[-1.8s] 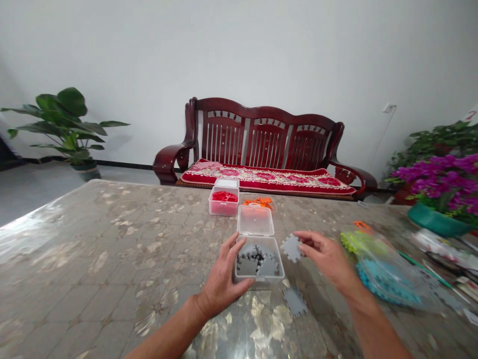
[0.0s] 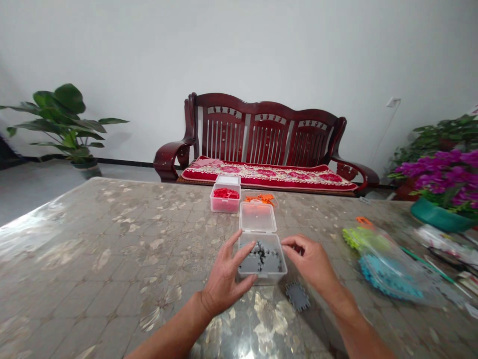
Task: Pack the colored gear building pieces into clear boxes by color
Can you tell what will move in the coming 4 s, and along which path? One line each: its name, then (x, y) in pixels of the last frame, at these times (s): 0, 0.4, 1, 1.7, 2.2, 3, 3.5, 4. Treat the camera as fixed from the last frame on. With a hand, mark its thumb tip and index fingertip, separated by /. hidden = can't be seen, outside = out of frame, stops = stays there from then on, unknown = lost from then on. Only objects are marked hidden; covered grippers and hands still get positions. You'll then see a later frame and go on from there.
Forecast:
gray gear piece: (297, 296) (298, 292) (294, 251) (262, 238) (258, 245) hidden hidden hidden
clear hinged box of gray gears: (261, 259) (261, 258) (261, 256) (261, 259) (259, 261) (258, 258) (274, 258) (298, 231)
left hand: (249, 272)/(254, 244) (247, 271)/(258, 253) (246, 272)/(256, 250) (245, 271)/(255, 255) (247, 272)/(258, 255) (234, 251)/(230, 230) (256, 253)/(251, 230) (280, 240)/(281, 226)
right hand: (283, 248)/(278, 248) (296, 304)/(290, 279) (300, 248)/(292, 239) (272, 235)/(265, 228) (265, 246)/(258, 247) (298, 254)/(292, 247) (284, 280)/(281, 243) (305, 248)/(305, 238)

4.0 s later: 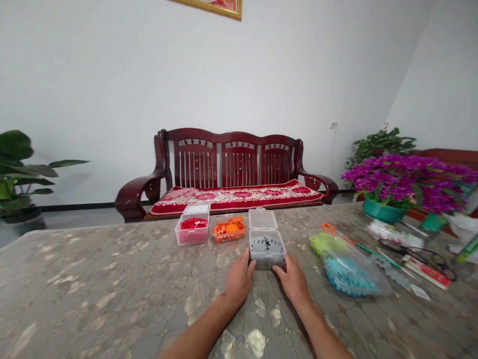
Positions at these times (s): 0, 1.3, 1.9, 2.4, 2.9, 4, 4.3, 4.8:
clear hinged box of gray gears: (267, 249) (262, 225) stops
clear hinged box of red gears: (193, 230) (193, 230) (193, 230) (193, 230) (194, 234) (209, 287) (214, 288) (218, 286)
left hand: (252, 262)/(252, 247) (254, 270)/(255, 256) (254, 286)/(256, 267) (197, 244)/(196, 228) (193, 237)/(197, 238) (187, 313)/(202, 250) (198, 318)/(209, 256) (214, 310)/(205, 255)
right hand: (276, 266)/(277, 255) (281, 248)/(276, 246) (272, 247)/(265, 241) (273, 248)/(267, 245) (273, 248)/(267, 245) (242, 251)/(232, 240) (243, 249)/(232, 239) (220, 288)/(216, 278)

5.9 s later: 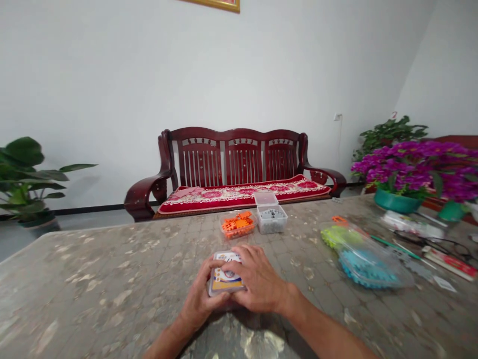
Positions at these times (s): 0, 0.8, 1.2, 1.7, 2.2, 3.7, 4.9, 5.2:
clear hinged box of red gears: (228, 276) (231, 273) (262, 264) (299, 233) (300, 224) (304, 228) stops
clear tub of orange gears: (238, 226) (238, 226) (238, 226) (238, 226) (241, 222) (258, 262) (241, 267) (243, 266)
clear plastic lid: (364, 253) (364, 253) (364, 253) (364, 253) (364, 253) hidden (248, 259) (247, 257)
left hand: (229, 292)/(224, 267) (232, 290)/(226, 257) (250, 296)/(237, 248) (233, 283)/(242, 259) (242, 236)/(240, 227) (240, 281)/(248, 262) (239, 257)/(236, 240) (238, 254)/(238, 239)
right hand: (230, 297)/(222, 270) (239, 292)/(229, 261) (267, 277)/(261, 246) (298, 236)/(303, 222) (296, 230)/(296, 214) unknown

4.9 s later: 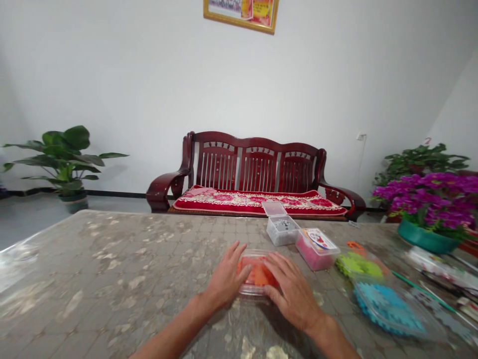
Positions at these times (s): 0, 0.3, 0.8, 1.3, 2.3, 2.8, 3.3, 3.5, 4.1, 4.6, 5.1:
clear plastic lid: (257, 269) (256, 267) (255, 266) (273, 251) (285, 237) (269, 251) (259, 260) (259, 260) (257, 265) (258, 263) (261, 263)
left hand: (247, 266)/(245, 247) (246, 262)/(248, 247) (242, 259)/(243, 242) (243, 255)/(244, 243) (276, 293)/(276, 264) (270, 282)/(271, 263) (263, 283)/(258, 251) (263, 278)/(259, 256) (265, 287)/(258, 253) (262, 289)/(257, 255) (259, 292)/(268, 276)
right hand: (265, 287)/(262, 262) (263, 273)/(262, 252) (259, 281)/(261, 255) (275, 254)/(268, 247) (289, 251)/(282, 247) (279, 261)/(271, 249) (260, 280)/(257, 264) (265, 269)/(262, 258) (265, 272)/(265, 251) (263, 273)/(265, 251) (287, 257)/(279, 248)

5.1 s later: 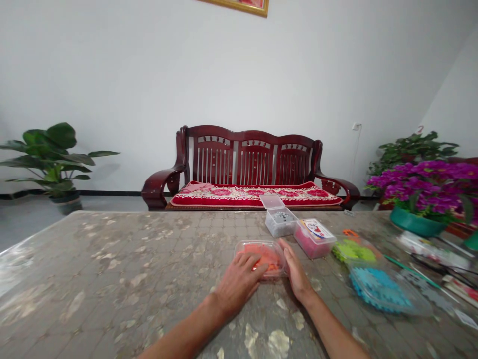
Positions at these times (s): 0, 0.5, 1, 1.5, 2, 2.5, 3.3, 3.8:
clear hinged box of gray gears: (281, 222) (281, 222) (281, 222) (283, 221) (281, 225) (276, 262) (270, 274) (274, 270)
clear tub of orange gears: (261, 261) (239, 226) (237, 220) stops
clear plastic lid: (261, 255) (239, 221) (238, 215) stops
left hand: (260, 282)/(268, 267) (240, 233)/(245, 229) (250, 231)/(256, 224) (273, 229)/(280, 226) (272, 230)/(275, 231) (257, 267)/(260, 273) (266, 266)/(252, 244) (268, 260)/(256, 241)
right hand: (286, 248)/(278, 240) (281, 258)/(277, 251) (281, 259)/(275, 255) (306, 255)/(298, 244) (306, 252)/(304, 240) (303, 246)/(295, 245) (288, 252)/(277, 245) (294, 252)/(289, 239)

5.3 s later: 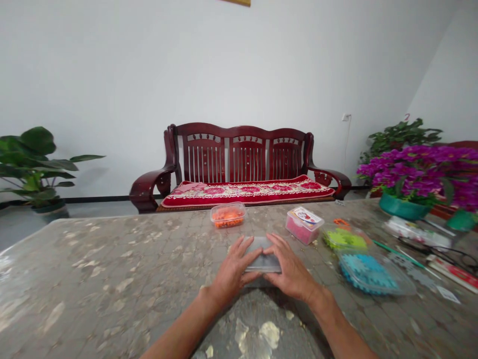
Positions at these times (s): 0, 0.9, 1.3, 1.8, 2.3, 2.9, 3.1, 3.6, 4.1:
clear hinged box of gray gears: (261, 258) (268, 223) (270, 212) stops
clear tub of blue gears: (370, 273) (370, 273) (370, 273) (370, 273) (362, 272) (282, 282) (264, 274) (250, 266) (250, 265)
left hand: (257, 273)/(261, 251) (263, 230)/(264, 218) (266, 219)/(266, 206) (259, 246)/(259, 227) (257, 284)/(260, 265) (246, 264)/(253, 259) (235, 259)/(243, 249) (237, 255)/(244, 251) (244, 266)/(252, 265)
right hand: (266, 274)/(263, 255) (301, 245)/(300, 233) (298, 249)/(294, 234) (301, 251)/(290, 243) (390, 260)/(400, 257) (292, 257)/(291, 245) (276, 246)/(273, 237) (251, 290)/(246, 267) (262, 285)/(256, 281)

